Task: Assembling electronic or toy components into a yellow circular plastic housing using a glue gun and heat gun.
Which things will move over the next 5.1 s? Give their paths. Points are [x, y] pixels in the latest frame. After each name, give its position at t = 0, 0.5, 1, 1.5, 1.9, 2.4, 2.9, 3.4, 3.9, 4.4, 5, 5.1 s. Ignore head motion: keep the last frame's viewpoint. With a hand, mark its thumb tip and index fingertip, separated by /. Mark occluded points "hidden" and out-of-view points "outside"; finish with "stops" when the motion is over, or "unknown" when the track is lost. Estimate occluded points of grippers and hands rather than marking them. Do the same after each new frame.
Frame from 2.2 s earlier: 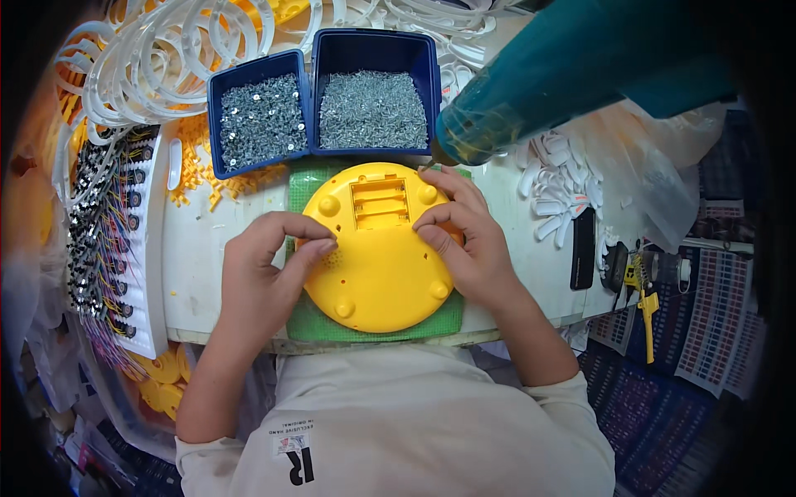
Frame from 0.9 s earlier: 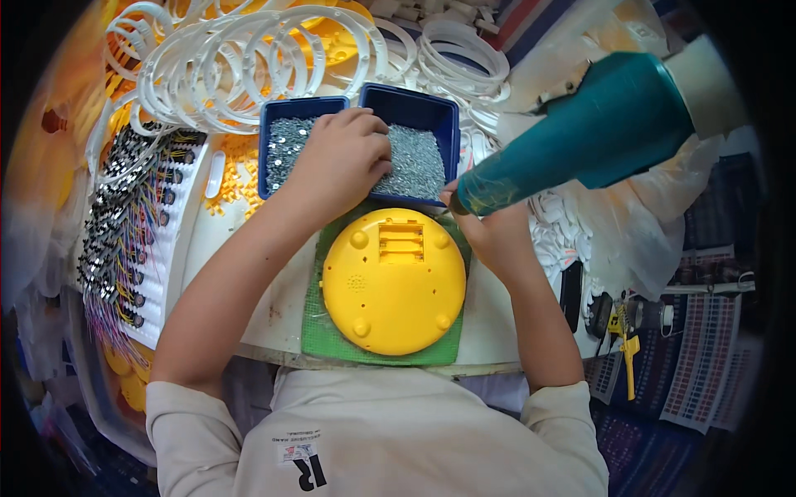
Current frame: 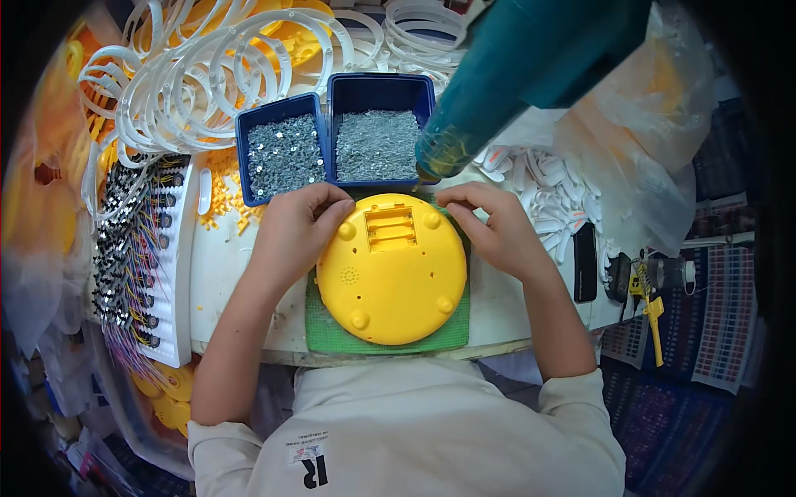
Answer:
left hand: [345, 205]/[344, 204] [333, 202]/[347, 183] [354, 159]/[349, 151] [298, 226]/[300, 214] [313, 266]/[313, 261] [313, 282]/[317, 263] [339, 187]/[344, 165] [365, 151]/[362, 145] [325, 274]/[326, 259] [362, 350]/[358, 344] [366, 347]/[366, 337] [364, 345]/[367, 332]
right hand: [450, 210]/[440, 199] [399, 155]/[400, 143] [446, 179]/[445, 170] [469, 258]/[468, 257] [489, 251]/[481, 243] [461, 194]/[455, 184] [399, 155]/[400, 147] [479, 233]/[475, 224] [460, 325]/[463, 315] [442, 333]/[459, 319] [456, 312]/[476, 304] [459, 308]/[478, 302]

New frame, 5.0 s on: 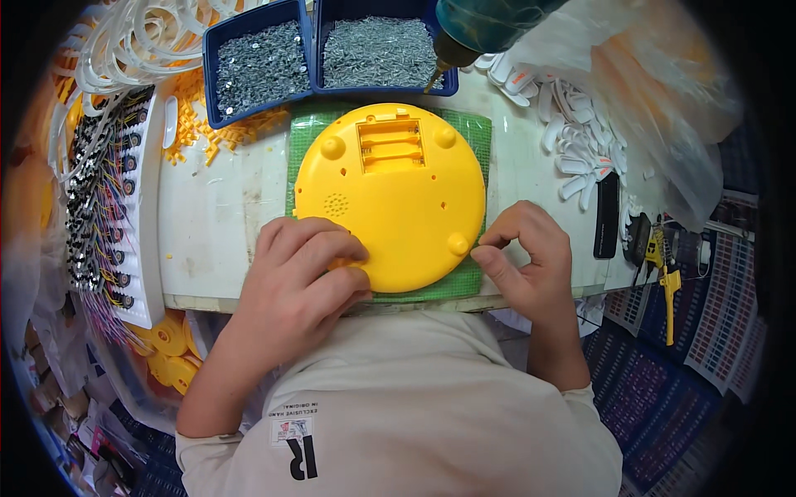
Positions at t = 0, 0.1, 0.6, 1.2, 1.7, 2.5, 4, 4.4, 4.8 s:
yellow round plastic housing: [389, 199] [389, 199] [389, 199] [389, 199] [389, 199] [389, 199] [394, 200] [394, 191] [408, 204]
teal electric screwdriver: [488, 22] [488, 22] [488, 22] [488, 22] [488, 22] [488, 22] [569, 147] [580, 185] [624, 143]
left hand: [358, 293]/[357, 282] [356, 291]/[359, 276] [261, 262]/[262, 251] [261, 275]/[264, 277] [260, 270]/[262, 275] [269, 283]/[274, 286] [370, 168]/[341, 116] [372, 169]/[342, 114] [397, 170]/[358, 120]
right hand: [471, 254]/[494, 247] [475, 251]/[497, 244] [524, 175]/[530, 158] [502, 151]/[496, 142] [488, 140]/[482, 135] [514, 132]/[501, 131] [644, 182]/[477, 79] [632, 241]/[473, 126] [664, 177]/[532, 61]

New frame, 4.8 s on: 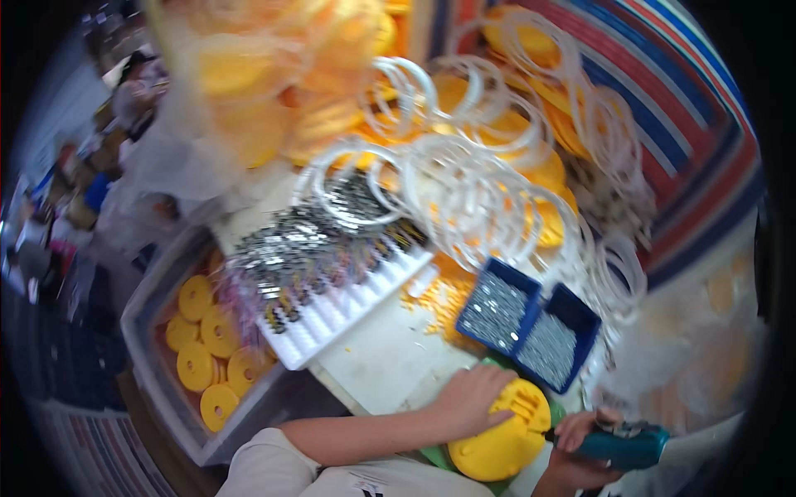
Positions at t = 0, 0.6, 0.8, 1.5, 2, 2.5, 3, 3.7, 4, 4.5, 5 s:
teal electric screwdriver: [616, 445] [602, 441] [601, 447] [604, 457] [601, 472] [587, 447] [572, 443] [598, 465] [580, 451] [535, 464] [523, 464]
left hand: [507, 409]/[508, 370] [511, 402]/[514, 363] [512, 402]/[514, 363] [511, 391]/[511, 358] [508, 401]/[510, 366] [503, 403]/[503, 367] [497, 400]/[498, 364] [501, 414]/[503, 375] [505, 400]/[508, 368] [508, 405]/[512, 373] [509, 405]/[514, 372]
right hand: [624, 460]/[604, 405] [617, 458]/[592, 408] [617, 460]/[591, 414] [629, 456]/[604, 415] [612, 489]/[601, 444] [594, 457]/[572, 415] [583, 455]/[552, 404] [601, 482]/[584, 426] [581, 474]/[578, 427] [505, 465]/[524, 440] [502, 460]/[494, 448]

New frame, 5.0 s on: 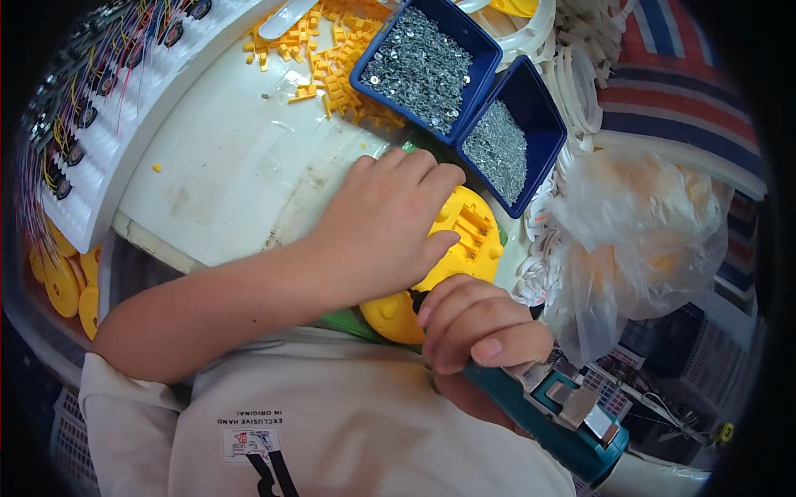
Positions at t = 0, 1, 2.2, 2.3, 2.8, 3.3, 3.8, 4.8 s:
teal electric screwdriver: [535, 398] [561, 323] [639, 303] [619, 290] [592, 287] [582, 358] [556, 340] [531, 405]
left hand: [444, 234]/[451, 181] [398, 254]/[408, 184] [458, 236]/[480, 196] [478, 252]/[489, 216] [474, 256]/[495, 211] [463, 309]/[471, 277] [461, 309]/[472, 278] [417, 325]/[443, 299]
right hand: [488, 378]/[468, 353] [547, 322]/[481, 261] [660, 347]/[658, 216] [643, 335]/[634, 221] [615, 310]/[580, 224] [596, 384]/[587, 293] [568, 373]/[554, 292] [533, 440]/[518, 360]

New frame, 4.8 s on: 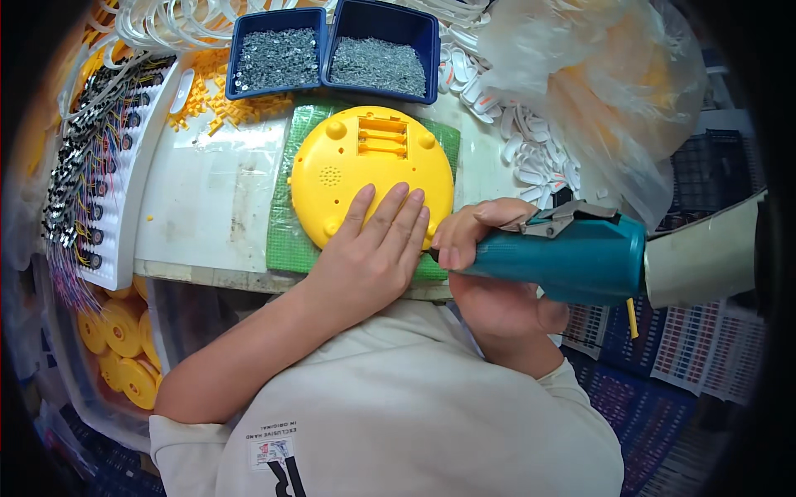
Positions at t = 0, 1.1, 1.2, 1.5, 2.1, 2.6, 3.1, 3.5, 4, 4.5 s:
yellow round plastic housing: [371, 184] [345, 181] [344, 180] [353, 181] [365, 183] [367, 183] [368, 179] [400, 21] [494, 35] [376, 225]
teal electric screwdriver: [547, 255] [469, 288] [470, 281] [516, 167] [447, 193] [429, 79] [512, 44] outside stops
left hand: [410, 253]/[419, 214] [335, 236]/[354, 207] [336, 236]/[353, 207] [326, 248]/[334, 223] [328, 241]/[337, 230] [328, 241]/[334, 235] [356, 240]/[370, 209] [366, 131]/[352, 78] [360, 138]/[376, 80] [339, 303]/[363, 299]
right hand: [580, 303]/[483, 204] [371, 294]/[317, 236] [400, 312]/[321, 228] [543, 210]/[402, 52] [336, 201]/[332, 129] [371, 77]/[289, 28] [559, 28]/outside [524, 95]/[491, 45] [429, 137]/[438, 84] [406, 226]/[391, 196]

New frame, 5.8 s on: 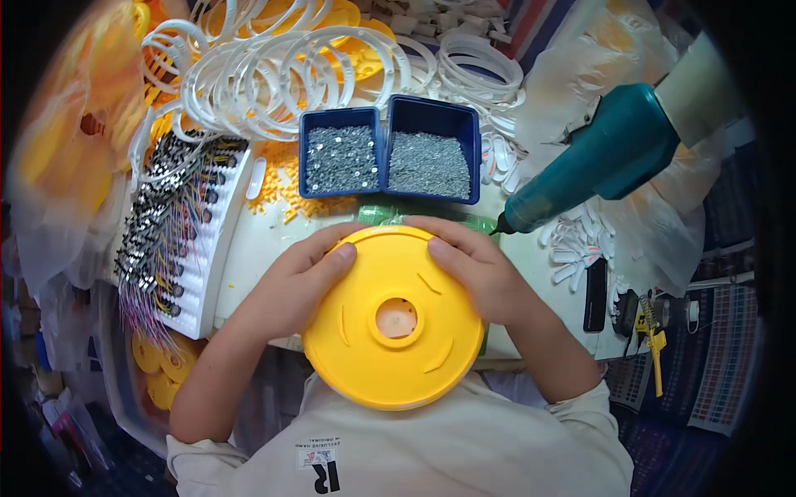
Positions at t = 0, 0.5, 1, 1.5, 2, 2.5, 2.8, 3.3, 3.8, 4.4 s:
yellow round plastic housing: [393, 318] [384, 297] [392, 277] [119, 357] [153, 387] [152, 396] stops
left hand: [352, 246]/[367, 229] [356, 286]/[350, 243] [374, 311]/[367, 253] [129, 408]/[131, 397] [157, 404]/[169, 400] [168, 330]/[157, 332] [189, 353]/[179, 355] [176, 357]/[166, 359] [167, 335]/[157, 339] [157, 363]/[151, 362]
right hand: [432, 242]/[407, 225] [428, 283]/[419, 229] [421, 319]/[422, 252] [340, 317]/[318, 305] [332, 327]/[310, 316] [328, 333]/[311, 320] [302, 344]/[293, 326] [301, 326]/[300, 318] [316, 323]/[312, 323] [300, 325]/[300, 323]

